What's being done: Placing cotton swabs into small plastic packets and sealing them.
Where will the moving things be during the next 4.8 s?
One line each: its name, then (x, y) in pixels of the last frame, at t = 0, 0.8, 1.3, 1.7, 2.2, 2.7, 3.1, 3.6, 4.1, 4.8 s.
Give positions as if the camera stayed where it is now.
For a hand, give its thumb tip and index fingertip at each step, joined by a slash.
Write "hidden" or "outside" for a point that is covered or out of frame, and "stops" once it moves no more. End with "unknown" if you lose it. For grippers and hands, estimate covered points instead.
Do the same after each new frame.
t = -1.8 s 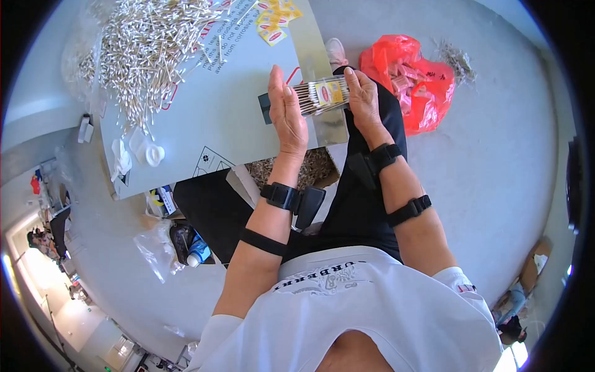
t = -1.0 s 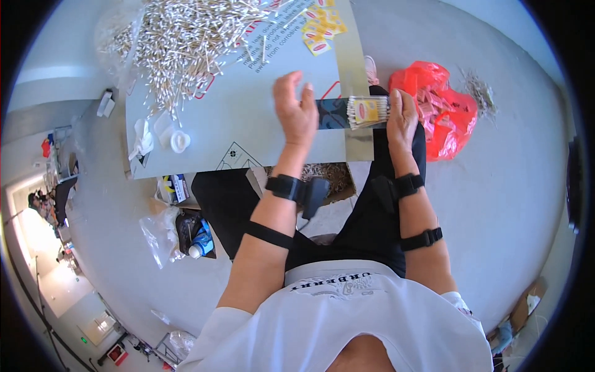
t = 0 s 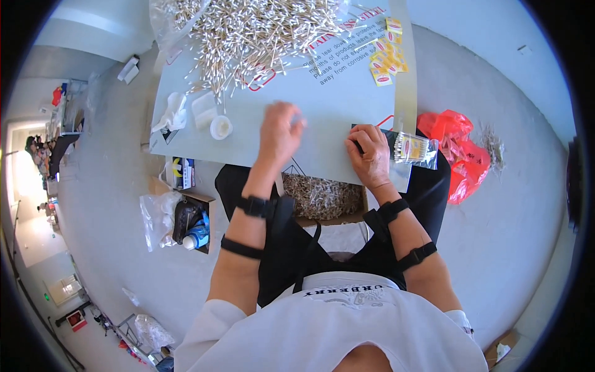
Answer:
bunch of cotton swabs: hidden (305, 80) (323, 108) (328, 116) (336, 121) (338, 127) (339, 127) (340, 127) (340, 129) (339, 134)
left hand: (304, 122)/(297, 115) (306, 100)/(295, 88) (313, 119)/(314, 108) (331, 133)/(317, 104) (335, 145)/(325, 113) (326, 124)/(307, 97) (315, 114)/(304, 93) (345, 149)/(329, 112) stops
right hand: (350, 143)/(354, 141) (350, 141)/(354, 141) (352, 141)/(356, 134) (359, 119)/(357, 92) (363, 108)/(364, 107) (356, 112)/(352, 102) (362, 111)/(359, 100) (359, 131)/(357, 125) (357, 133)/(356, 124) (353, 131)/(354, 126)

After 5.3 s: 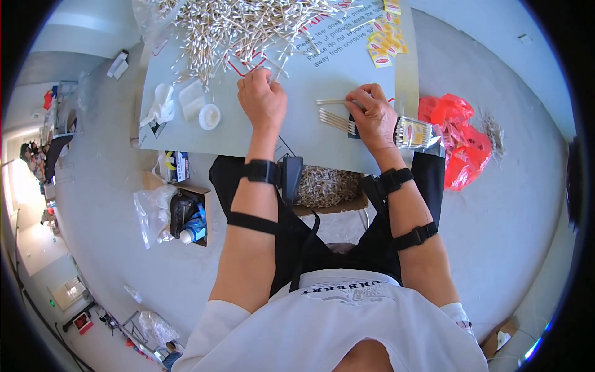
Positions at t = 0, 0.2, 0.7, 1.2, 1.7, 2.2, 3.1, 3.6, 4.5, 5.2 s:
left hand: (276, 80)/(267, 71) (276, 72)/(277, 65) (263, 62)/(259, 65) (270, 78)/(261, 76) (293, 63)/(291, 53) (314, 79)/(312, 76) (301, 78)/(299, 79) (311, 88)/(308, 86) (328, 95)/(332, 90) (326, 107)/(334, 103)
right hand: (349, 104)/(350, 101) (351, 105)/(352, 103) (350, 105)/(350, 101) (350, 104)/(350, 100) (352, 105)/(351, 102) (350, 105)/(350, 102) (351, 104)/(354, 97) (314, 67)/(324, 58) (343, 64)/(344, 58) (357, 102)/(356, 98)

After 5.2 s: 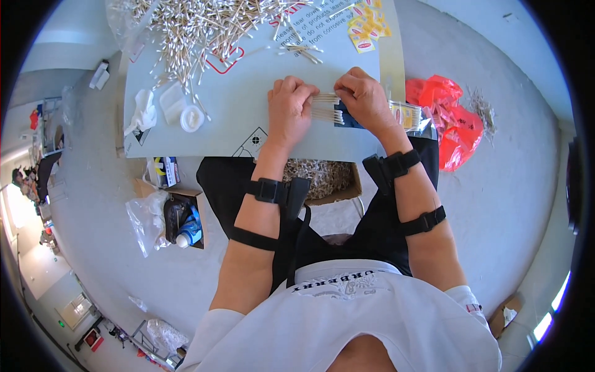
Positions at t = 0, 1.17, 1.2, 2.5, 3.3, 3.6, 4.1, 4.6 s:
bunch of cotton swabs: (323, 107) (323, 113) (323, 113) (325, 109) (327, 111) (324, 112) (327, 111) (342, 111)
left hand: (309, 97)/(317, 93) (293, 78)/(291, 74) (295, 82)/(293, 78) (312, 112)/(316, 92) (315, 114)/(318, 97) (315, 114)/(317, 99) (319, 120)/(319, 98) (320, 91)/(311, 70)
right hand: (340, 89)/(339, 85) (326, 51)/(324, 46) (327, 51)/(324, 46) (352, 99)/(352, 86) (339, 100)/(336, 89) (335, 102)/(335, 101) (339, 104)/(339, 102) (371, 92)/(364, 78)

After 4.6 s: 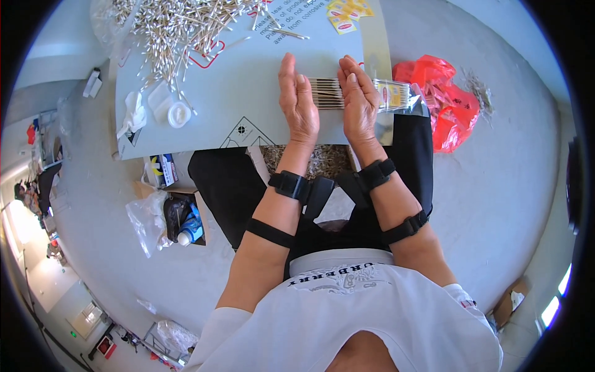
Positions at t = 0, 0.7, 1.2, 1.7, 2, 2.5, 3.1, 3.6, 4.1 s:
bunch of cotton swabs: (326, 94) (328, 93) (326, 92) (322, 92) (334, 90) (337, 91) (346, 91) (355, 93) (372, 95)
left hand: (301, 75)/(291, 56) (334, 119)/(318, 79) unknown
right hand: (355, 72)/(347, 59) (342, 86)/(340, 87) (342, 98)/(344, 95) (352, 79)/(351, 65) (352, 76)/(350, 61) (347, 108)/(345, 78) (383, 90)/(386, 70) (382, 92)/(385, 72) (406, 78)/(389, 82)

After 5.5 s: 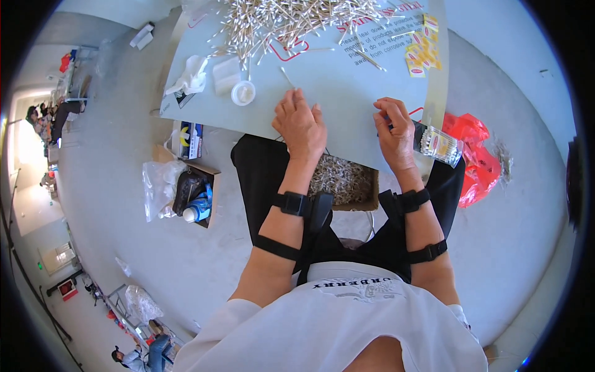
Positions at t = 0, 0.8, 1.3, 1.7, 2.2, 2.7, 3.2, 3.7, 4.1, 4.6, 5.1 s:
small bunch of cotton swabs: (288, 78) (323, 87) (347, 104) (352, 109) (353, 110) (352, 110) (363, 116) stops
left hand: (314, 109)/(298, 92) (317, 89)/(317, 85) (342, 107)/(337, 105) (346, 115)/(342, 117) (353, 118)/(351, 123) (347, 116)/(346, 120) (357, 120)/(357, 112) (348, 112)/(338, 82) (332, 108)/(327, 82) (331, 107)/(326, 83) (327, 104)/(318, 80)
right hand: (378, 115)/(378, 106) (381, 95)/(382, 91) (353, 106)/(350, 101) (358, 106)/(354, 104) (358, 108)/(354, 105) (357, 112)/(355, 108) (378, 69)/(383, 63) (370, 59)/(372, 56) (368, 89)/(370, 85) (344, 57)/(346, 53) (382, 86)/(382, 84)

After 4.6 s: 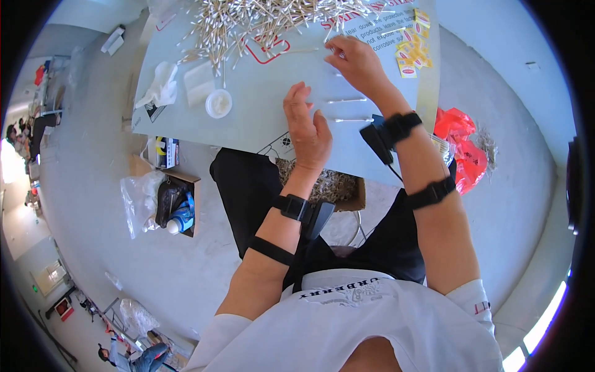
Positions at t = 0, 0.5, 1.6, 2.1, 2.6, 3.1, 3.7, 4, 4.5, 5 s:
small bunch of cotton swabs: (351, 120) (351, 120) (352, 98) (351, 108) (346, 108) (354, 105) (353, 105) (348, 105) (349, 105) (346, 114)
left hand: (316, 112)/(310, 86) (312, 109)/(302, 84) (347, 115)/(341, 94) (338, 115)/(336, 98) (344, 116)/(335, 93) (342, 113)/(332, 86) (348, 108)/(331, 78) (346, 113)/(331, 82) (335, 113)/(334, 88) (340, 121)/(339, 108)
right hand: (329, 56)/(331, 51) (370, 86)/(370, 84) (366, 127)/(373, 125) (346, 60)/(350, 54) (336, 21)/(348, 21) (360, 67)/(362, 60) (361, 76)/(362, 71) (365, 99)/(365, 87) (366, 119)/(369, 104) (360, 97)/(367, 91)

